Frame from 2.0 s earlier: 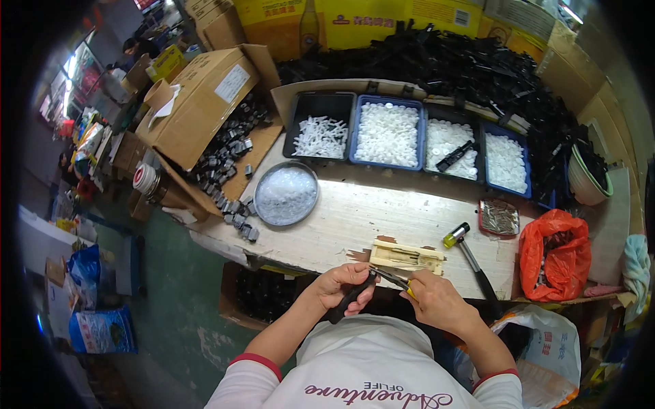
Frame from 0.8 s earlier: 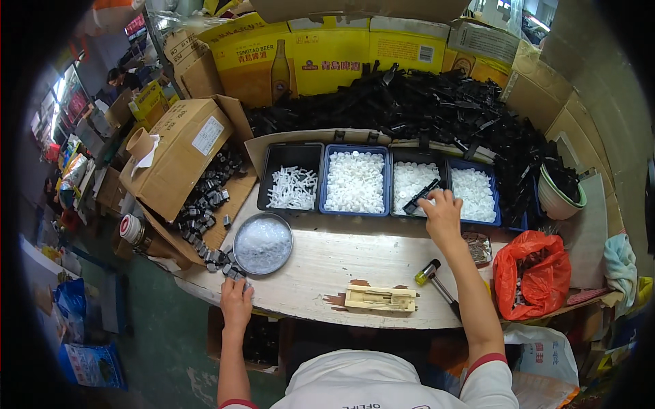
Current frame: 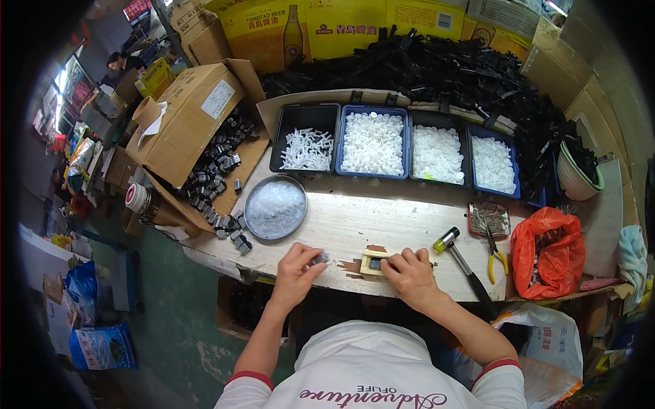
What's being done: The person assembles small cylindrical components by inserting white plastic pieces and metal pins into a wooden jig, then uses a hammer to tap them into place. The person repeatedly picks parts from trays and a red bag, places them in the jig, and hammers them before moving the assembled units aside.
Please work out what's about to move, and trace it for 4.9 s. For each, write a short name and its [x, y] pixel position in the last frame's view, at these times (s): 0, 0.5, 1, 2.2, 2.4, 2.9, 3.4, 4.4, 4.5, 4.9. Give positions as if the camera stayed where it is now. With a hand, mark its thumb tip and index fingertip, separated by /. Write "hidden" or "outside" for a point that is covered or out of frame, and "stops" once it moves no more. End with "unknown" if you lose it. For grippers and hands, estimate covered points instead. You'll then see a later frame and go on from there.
black plastic housing half: [387, 264] [388, 264] [392, 265] [401, 266] stops
small grey and black end cap: [320, 259] [369, 262] [376, 263] stops
small white plastic gear: hidden hidden hidden hidden hidden [380, 151] [377, 220] [387, 249] stops
left hand: [323, 267]/[321, 252] [367, 269]/[370, 255] [371, 265]/[371, 257] [383, 154]/[376, 148] [379, 150]/[377, 143] [380, 154]/[379, 149] [372, 212]/[376, 211] [379, 244]/[385, 240] [380, 245]/[386, 240] [380, 256]/[385, 243]
right hand: [392, 276]/[386, 266] [396, 273]/[386, 261] [400, 269]/[395, 260] [483, 216]/[486, 212] [483, 216]/[483, 212] [483, 216]/[483, 211] [486, 220]/[486, 218] [398, 254]/[399, 248] stops

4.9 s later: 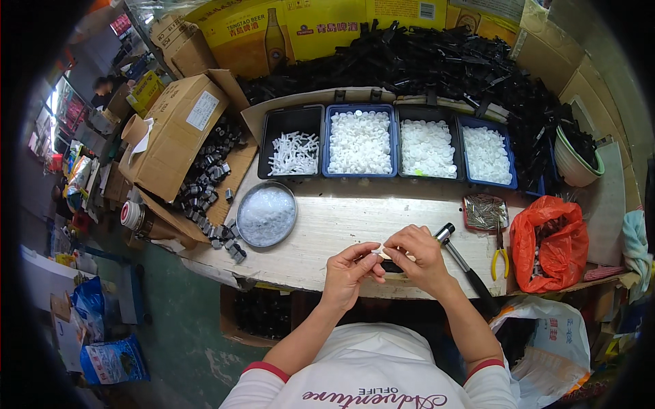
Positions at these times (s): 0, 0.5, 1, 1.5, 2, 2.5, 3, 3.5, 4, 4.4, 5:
small white plastic gear: [380, 251] [374, 258] [376, 262] [379, 266] [379, 266] hidden hidden hidden hidden hidden hidden
small white plastic gear: hidden hidden hidden hidden hidden [420, 234] [405, 255] [396, 251] [380, 265] stops
thin metal pin: hidden hidden hidden hidden hidden [429, 235] [409, 250] hidden hidden hidden hidden
left hand: [373, 257]/[378, 244] [369, 260]/[373, 247] [373, 265]/[377, 252] [413, 181]/[411, 179] [417, 158]/[416, 157] [415, 238]/[421, 230] [399, 257]/[406, 252] [387, 251]/[391, 248] [382, 277]/[383, 259] [383, 275]/[386, 260] [470, 176]/[467, 172]
right hand: [387, 252]/[388, 248] [389, 262]/[391, 257] [388, 267]/[388, 264] [432, 240]/[434, 239] [438, 240]/[440, 239] [434, 235]/[434, 235] [415, 248]/[418, 247] [403, 256]/[405, 250] [395, 272]/[394, 268] [404, 274]/[393, 268] [472, 216]/[477, 212]

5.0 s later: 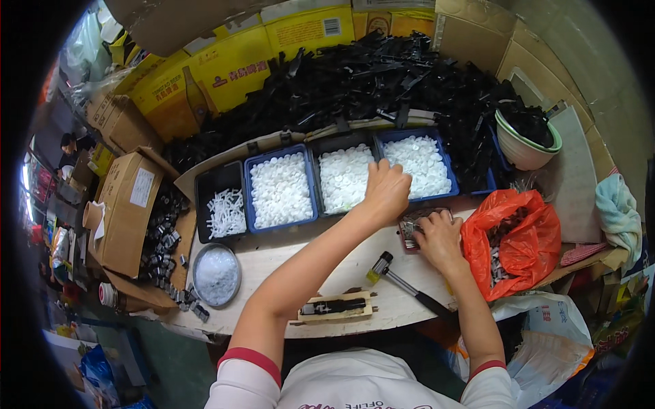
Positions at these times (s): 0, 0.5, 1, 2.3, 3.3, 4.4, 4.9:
small white plastic gear: hidden hidden [383, 259] [353, 305] [335, 301] hidden hidden
thin metal pin: hidden hidden [403, 254] [356, 298] hidden hidden hidden
left hand: [403, 194]/[399, 190] [412, 179]/[413, 169] [379, 256]/[380, 252] [346, 308]/[350, 302] [327, 303]/[325, 297] [337, 309]/[335, 300] [294, 269]/[291, 263]
right hand: [416, 233]/[421, 227] [415, 236]/[413, 233] [409, 254]/[411, 252] [360, 298]/[362, 296] [353, 307]/[352, 303] [470, 245]/[472, 241] [499, 236]/[499, 224]

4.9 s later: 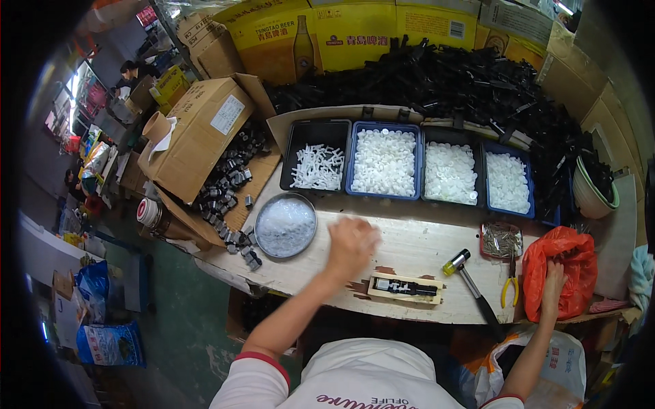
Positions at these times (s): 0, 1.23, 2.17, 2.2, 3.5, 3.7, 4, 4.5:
white plastic rod: hidden [333, 169] [305, 193] [300, 201] hidden hidden [275, 249] hidden
small grey metal piece: hidden hidden [561, 266] [562, 269] [414, 275] [420, 275] [414, 280] [416, 282]
left hand: [374, 241]/[374, 234] [334, 173]/[334, 162] [302, 188]/[300, 178] [297, 197]/[296, 188] [280, 249]/[280, 247] [275, 254]/[273, 251] stops
right hand: [548, 269]/[550, 259] [541, 266]/[545, 259] [574, 261]/[576, 252] [574, 261]/[577, 251] [428, 283]/[424, 274] [429, 286]/[426, 275] [423, 289]/[421, 279] [422, 290]/[421, 281]

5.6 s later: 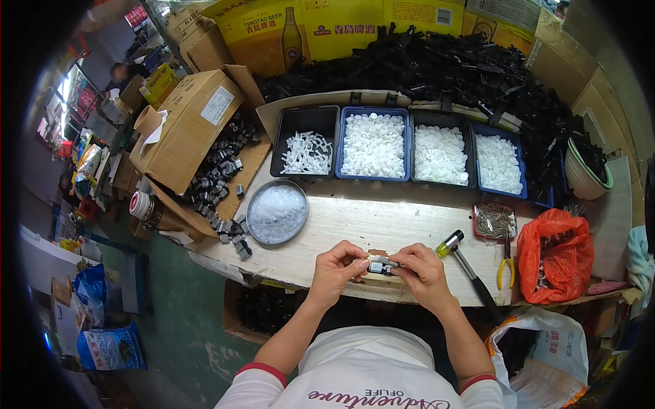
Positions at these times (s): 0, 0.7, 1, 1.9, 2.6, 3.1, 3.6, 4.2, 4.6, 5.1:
white plastic rod: [372, 260] [394, 269] [400, 270] [402, 270] [402, 268] [404, 272] [404, 275] [404, 275] hidden hidden
small grey metal piece: [390, 263] [411, 272] [419, 273] [415, 273] [413, 270] [413, 273] [410, 274] [414, 279] hidden hidden
black plastic cover half: hidden hidden hidden hidden hidden hidden hidden [498, 76] [458, 69] [416, 249]
left hand: [367, 263]/[365, 259] [391, 277]/[394, 265] [396, 276]/[397, 259] [396, 277]/[398, 258] [397, 276]/[398, 260] [392, 278]/[398, 272] [390, 278]/[396, 274] [388, 283]/[392, 277] [389, 283]/[393, 279] [403, 268]/[403, 244]
right hand: [395, 272]/[392, 260] [425, 280]/[420, 270] [434, 280]/[430, 270] [428, 279]/[424, 271] [426, 275]/[421, 267] [431, 279]/[423, 271] [428, 282]/[421, 278] [502, 90]/[498, 83] [466, 81]/[468, 73] [410, 254]/[400, 261]

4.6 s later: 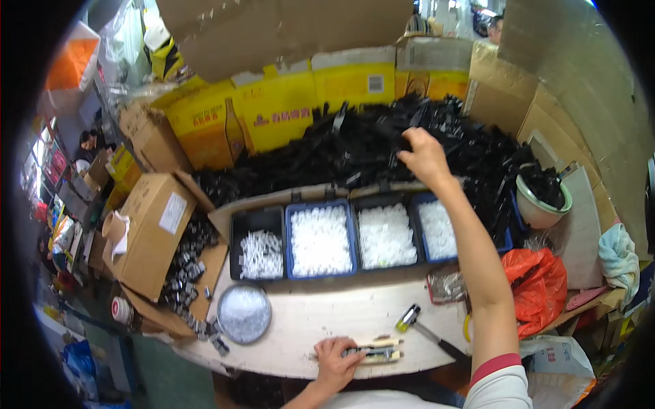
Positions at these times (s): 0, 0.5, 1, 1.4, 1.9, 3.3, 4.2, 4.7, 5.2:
yellow-handled pliers: [468, 323] [468, 323] [468, 323] [468, 323] [468, 323] [468, 323] [468, 323] [470, 312] [415, 355]
yellow-tipped hammer: [435, 338] [435, 338] [435, 338] [436, 339] [434, 351] [394, 359] [423, 357] [436, 331] [436, 331]
black plastic housing half: [375, 354] [375, 354] [375, 354] [375, 354] [375, 354] [375, 354] [366, 350] [346, 343] [339, 368]
small grey and black end cap: hidden hidden hidden hidden hidden hidden hidden [354, 318] [348, 344]
black plastic cover half: [394, 143] [374, 333] [375, 348] [375, 348] [374, 347] [360, 347] [365, 348] [347, 340] [340, 367]
left hand: [360, 358]/[363, 355] [366, 350]/[361, 332] [355, 358]/[364, 345] [352, 358]/[364, 346] [346, 359]/[368, 347] [342, 353]/[350, 328] [342, 361]/[339, 336] [349, 343]/[349, 322] [345, 349]/[350, 338]
right hand: [403, 155]/[405, 145] [369, 339]/[362, 344] [423, 330]/[423, 328] [424, 330]/[426, 322] [419, 342]/[420, 333] [376, 348]/[381, 345] [395, 348]/[396, 339] [465, 317]/[473, 311] [413, 351]/[419, 348]

